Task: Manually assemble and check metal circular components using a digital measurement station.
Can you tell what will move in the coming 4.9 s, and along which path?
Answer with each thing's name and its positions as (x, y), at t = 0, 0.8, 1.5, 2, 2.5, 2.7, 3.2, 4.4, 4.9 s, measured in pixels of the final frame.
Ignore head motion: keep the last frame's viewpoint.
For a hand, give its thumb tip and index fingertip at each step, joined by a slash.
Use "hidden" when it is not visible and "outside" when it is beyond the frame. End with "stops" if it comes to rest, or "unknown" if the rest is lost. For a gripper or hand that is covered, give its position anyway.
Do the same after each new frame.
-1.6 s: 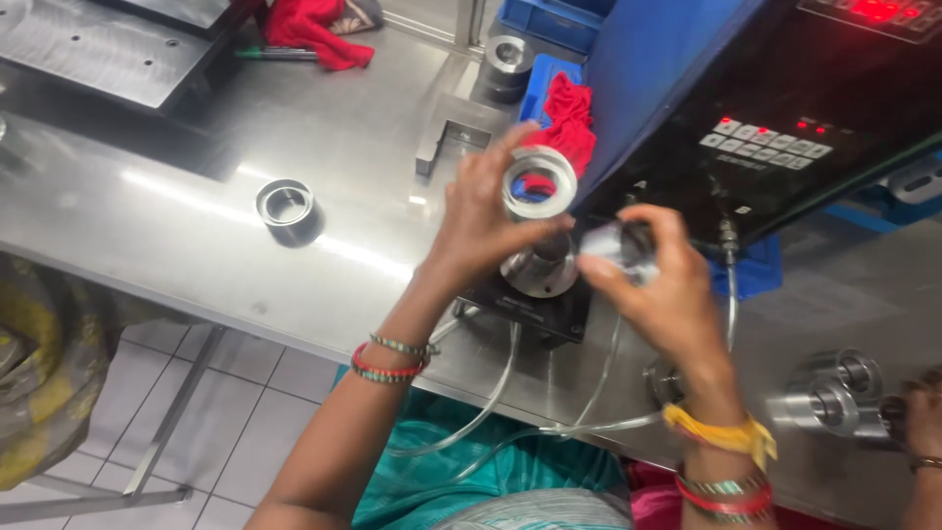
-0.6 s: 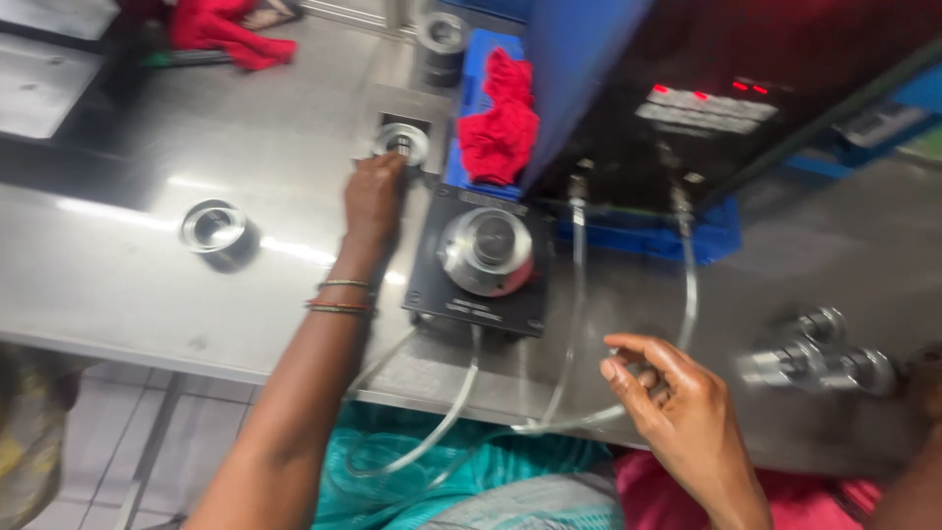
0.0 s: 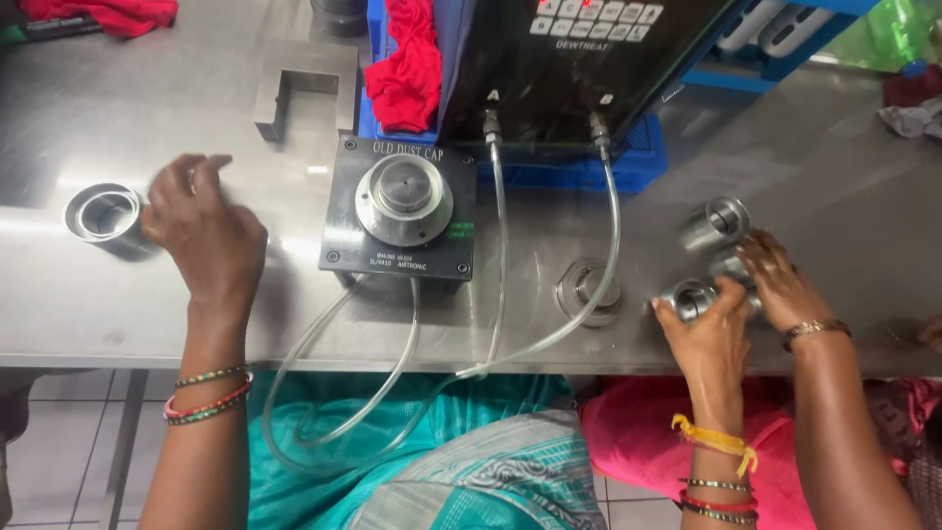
metal ring cap: (234, 155) (149, 205) stops
metal ring cap: (405, 187) (396, 195) (398, 207) (405, 204) (336, 142) (272, 162) (305, 171) (235, 216) (164, 229)
metal ring cap: (689, 303) (583, 288) (584, 296) (657, 269) (440, 188) (383, 201) (397, 211) (405, 201) (405, 201)
metal ring cap: hidden (701, 300) (701, 300) (701, 300) (701, 300) (701, 300) hidden (703, 287) (598, 291)
left hand: (227, 210)/(229, 175) (384, 209)/(350, 169) (414, 251)/(383, 167) (430, 253)/(383, 167) (371, 190)/(311, 77) (304, 196)/(249, 118) (319, 203)/(295, 149) (276, 232)/(242, 207) (266, 210)/(260, 179)
right hand: (660, 302)/(716, 284) (560, 299)/(605, 261) (571, 314)/(605, 260) (615, 267)/(675, 252) (403, 207)/(453, 142) (344, 229)/(369, 157) (350, 224)/(390, 165) (673, 294)/(734, 271) (584, 320)/(614, 258)

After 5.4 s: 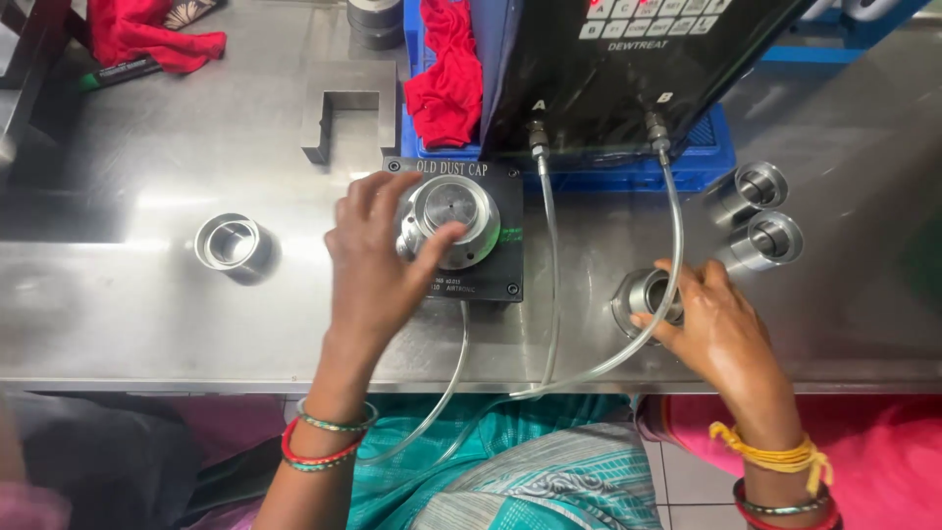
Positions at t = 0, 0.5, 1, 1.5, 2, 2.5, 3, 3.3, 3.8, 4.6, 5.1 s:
metal ring cap: (449, 211) (464, 218) (449, 196) (317, 171) (334, 137) (319, 162) (231, 225) (231, 225) hidden hidden hidden
metal ring cap: (655, 297) (652, 306) (639, 214) (426, 202) (439, 213) (439, 213) (439, 213) (448, 204) (451, 206) (384, 140) (333, 174)
metal ring cap: (765, 240) (765, 240) (765, 240) (765, 240) (765, 240) (765, 240) (757, 277) (654, 297) (640, 299) (493, 209) (418, 204)
left hand: (450, 221)/(412, 179) (474, 252)/(474, 172) (472, 243)/(440, 138) (361, 200)/(315, 130) (351, 166)/(357, 166) (356, 197)/(335, 188) (325, 213)/(327, 174) (420, 193)/(410, 182) (500, 240)/(434, 157) (435, 198)/(393, 80) (370, 206)/(341, 145)
right hand: (637, 317)/(667, 265) (632, 295)/(685, 274) (609, 208)/(643, 174) (396, 224)/(429, 158) (493, 275)/(506, 228) (763, 238)/(782, 226) (714, 282)/(773, 250) (639, 325)/(656, 263) (623, 328)/(663, 263) (462, 244)/(486, 160) (388, 225)/(411, 161)

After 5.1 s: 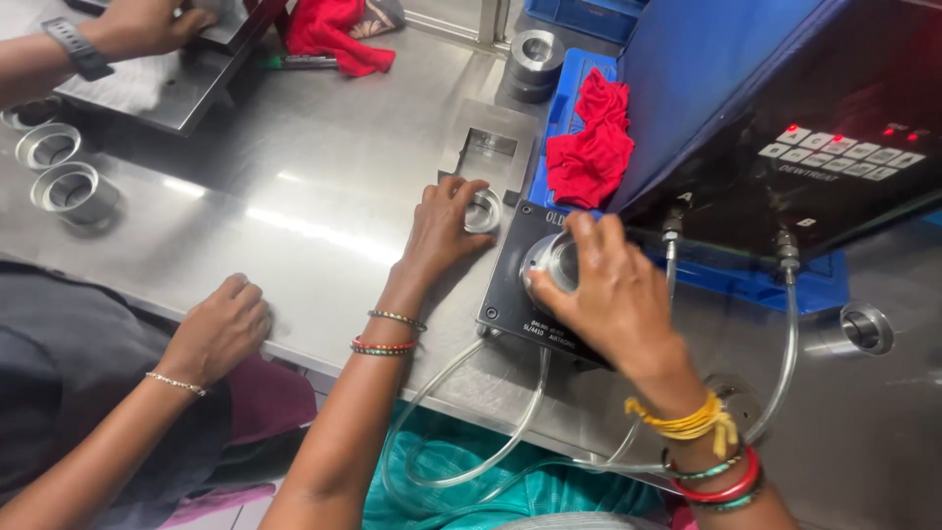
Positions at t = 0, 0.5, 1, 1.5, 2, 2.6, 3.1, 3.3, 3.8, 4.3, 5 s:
metal ring cap: (478, 211) (480, 164) (454, 245) (374, 238) (374, 238) hidden hidden hidden hidden hidden hidden
metal ring cap: (561, 262) (579, 271) (579, 271) (579, 271) (579, 271) (586, 278) (484, 184) (465, 225) (488, 173) (461, 194) (327, 227)
metal ring cap: (857, 330) (857, 330) (850, 330) (778, 398) (723, 412) (869, 384) (581, 270) (573, 264) (569, 270) (556, 268) (584, 288)
left hand: (490, 245)/(484, 185) (475, 188)/(483, 183) (472, 263)/(442, 254) (477, 253)/(485, 223) (552, 269)/(543, 230) (599, 328)/(592, 231) (514, 225)/(486, 145) (489, 256)/(468, 187) (478, 200)/(496, 190) (482, 231)/(464, 217) (628, 342)/(592, 227)
right hand: (533, 275)/(571, 224) (608, 365)/(622, 315) (815, 350)/(855, 329) (757, 400)/(790, 371) (717, 448)/(762, 374) (813, 387)/(886, 351) (553, 297)/(582, 231) (539, 286)/(570, 227) (529, 290)/(579, 234) (733, 386)/(767, 340) (837, 442)/(862, 421)

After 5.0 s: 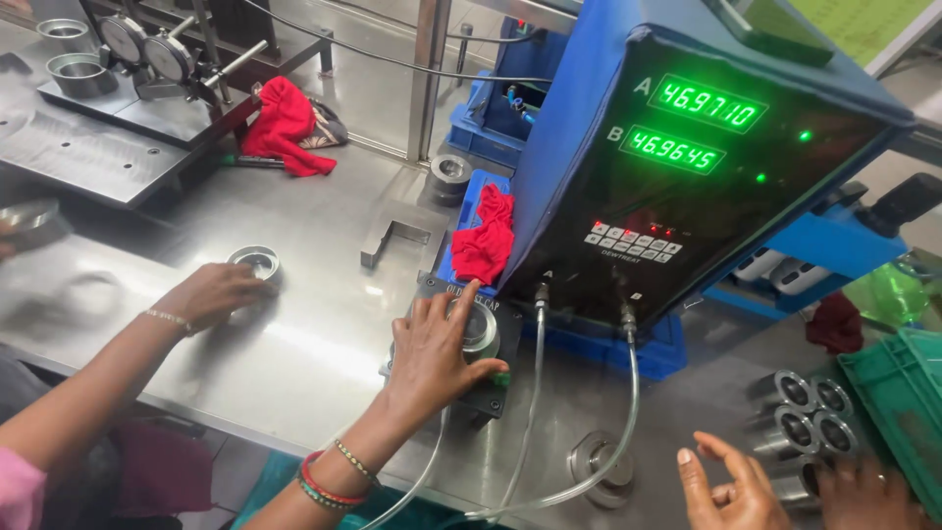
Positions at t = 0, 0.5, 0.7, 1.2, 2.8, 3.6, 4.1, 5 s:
metal ring cap: (471, 327) (475, 276) (409, 238) (412, 256) hidden hidden hidden hidden
red cloth: (483, 238) (483, 238) (483, 238) (483, 238) (483, 238) (483, 238) (483, 238) (486, 408)
left hand: (504, 369)/(472, 276) (490, 321)/(486, 231) (432, 271)/(414, 207) (410, 282)/(412, 259) (326, 371)/(341, 358) (304, 429)/(313, 393) (488, 246)/(489, 191) (526, 441)/(569, 450)
right hand: (685, 459)/(703, 441) (687, 472)/(699, 462) (678, 483)/(689, 475) (666, 503)/(677, 495) (697, 489)/(702, 474) (704, 420)/(704, 400) (674, 488)/(674, 452) (547, 401)/(547, 410)

